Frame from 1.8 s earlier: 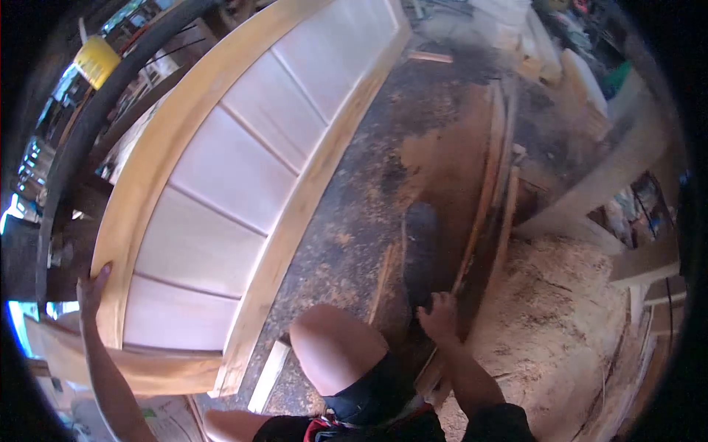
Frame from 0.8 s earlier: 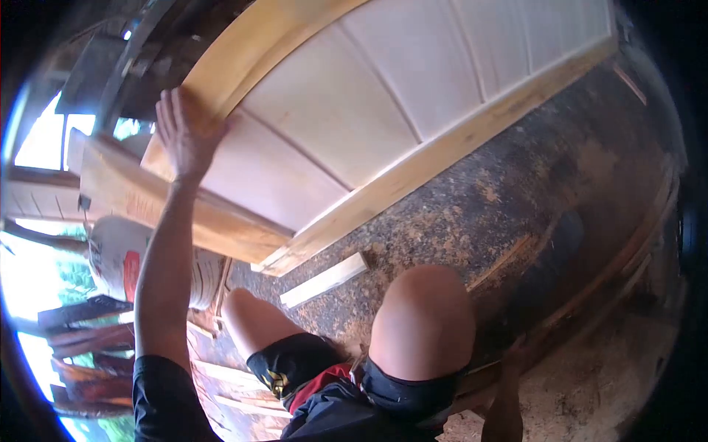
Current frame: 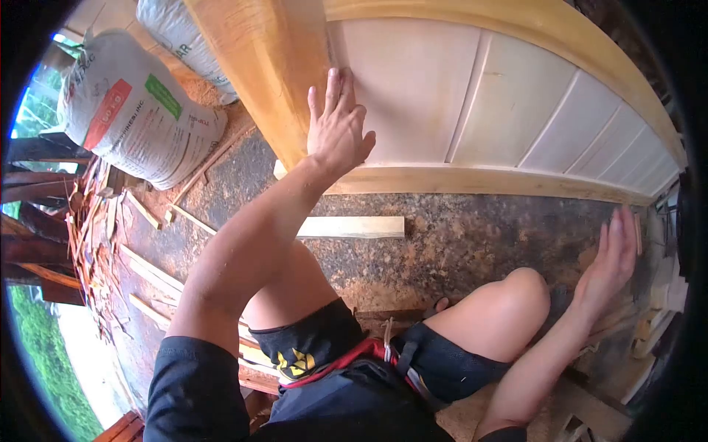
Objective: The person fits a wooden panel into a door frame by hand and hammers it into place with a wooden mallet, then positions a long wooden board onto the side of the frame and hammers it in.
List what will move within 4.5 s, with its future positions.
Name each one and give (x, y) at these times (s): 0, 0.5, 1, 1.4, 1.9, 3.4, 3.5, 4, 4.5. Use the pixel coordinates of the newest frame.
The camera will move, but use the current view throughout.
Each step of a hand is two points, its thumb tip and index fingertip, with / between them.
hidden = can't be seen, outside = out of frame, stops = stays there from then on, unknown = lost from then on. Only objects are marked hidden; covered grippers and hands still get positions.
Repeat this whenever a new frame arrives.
left hand: (368, 133)/(355, 116) (321, 78)/(296, 45) (292, 68)/(213, 65) (287, 70)/(232, 69) (284, 65)/(233, 66) outside outside outside (603, 54)/(588, 30)
right hand: (618, 225)/(622, 211) (506, 149)/(512, 139) (487, 149)/(488, 143) (464, 145)/(465, 138) (458, 147)/(457, 145) (479, 172)/(483, 161) (489, 172)/(492, 161) (609, 261)/(608, 255) (544, 295)/(562, 305)

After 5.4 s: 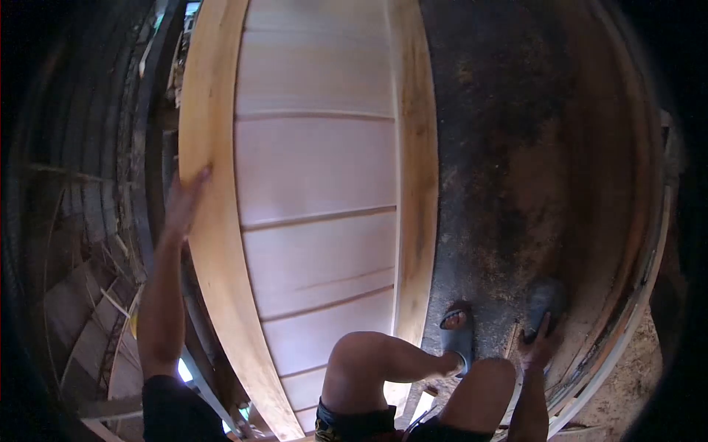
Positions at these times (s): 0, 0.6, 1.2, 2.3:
dark wooden club mallet: (541, 314) (602, 263) (628, 53) (628, 53)
left hand: (208, 170)/(197, 166) (209, 140)/(197, 134) (205, 142)/(195, 131) (222, 42)/(196, 47)
right hand: (525, 332)/(550, 312) (586, 264)/(632, 226) (617, 108)/(627, 89) unknown

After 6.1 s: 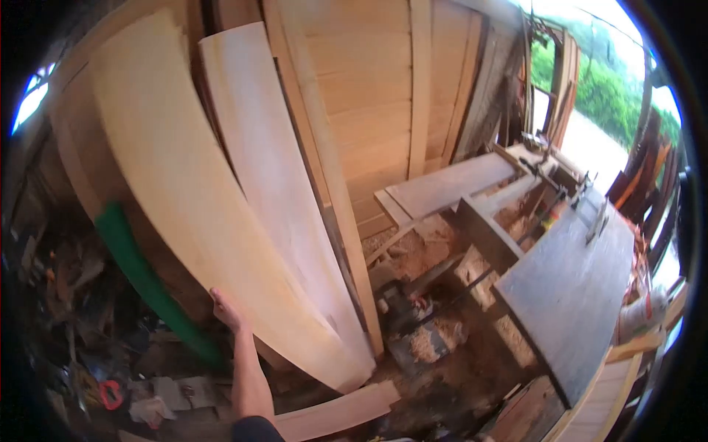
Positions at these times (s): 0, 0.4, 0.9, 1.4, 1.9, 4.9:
long pale wooden board: (205, 215) (285, 333) (632, 342) hidden hidden hidden
left hand: (208, 287)/(219, 281) (171, 267)/(196, 240) unknown
right hand: outside/(470, 440) (410, 405)/(420, 368) outside/(491, 432) unknown

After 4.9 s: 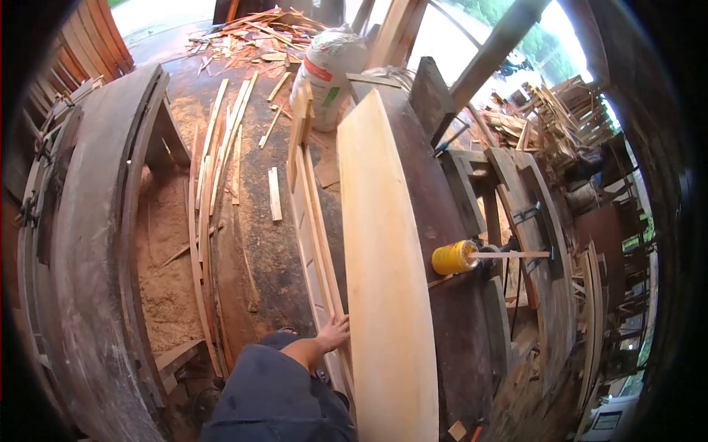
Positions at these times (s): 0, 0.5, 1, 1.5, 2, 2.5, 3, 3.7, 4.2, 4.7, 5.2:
long pale wooden board: hidden hidden hidden (369, 282) (369, 277) (365, 276) (366, 280) outside stops

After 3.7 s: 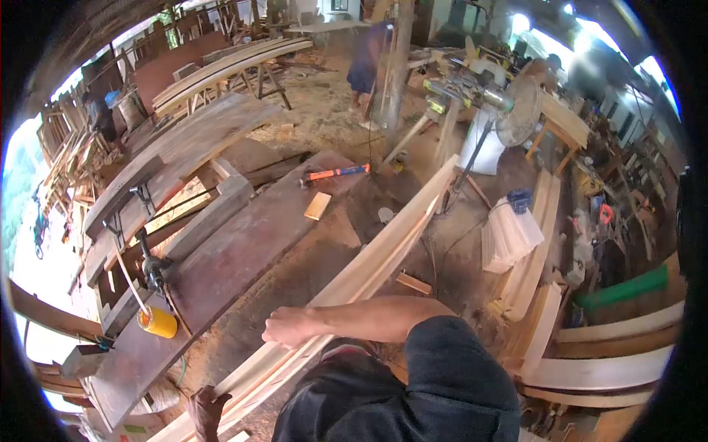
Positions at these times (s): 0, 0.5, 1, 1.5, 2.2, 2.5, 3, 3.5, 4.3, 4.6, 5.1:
long pale wooden board: (326, 304) (325, 302) (326, 299) (325, 299) (326, 301) (325, 300) (326, 301) (328, 299) (328, 301) (331, 297) (309, 303)
right hand: (285, 342)/(282, 337) (286, 339)/(281, 336) (284, 339)/(282, 336) (283, 338)/(282, 334) (285, 338)/(282, 335) (286, 336)/(283, 335) (286, 337)/(283, 336) (283, 337)/(285, 328) (331, 230)/(351, 234) (347, 204)/(364, 211) (355, 213)/(364, 213)

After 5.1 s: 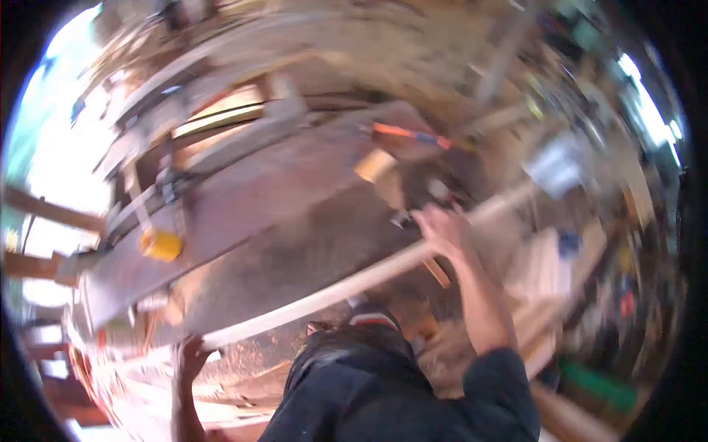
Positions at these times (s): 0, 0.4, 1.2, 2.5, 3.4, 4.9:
dark wooden club mallet: (406, 357) (406, 357) (406, 357) (406, 357) (406, 357) (511, 226)
long pale wooden board: (326, 296) (197, 363) (137, 375) (395, 279) (417, 203) (410, 267)
left hand: (213, 352)/(202, 344) (192, 362)/(174, 355) (163, 366)/(144, 346) (365, 292)/(359, 266) (382, 256)/(364, 249) (389, 281)/(380, 267)
right hand: (421, 213)/(430, 214) (257, 317)/(270, 307) (111, 384)/(104, 359) (395, 400)/(395, 403) (381, 351)/(385, 356) (525, 271)/(528, 268)

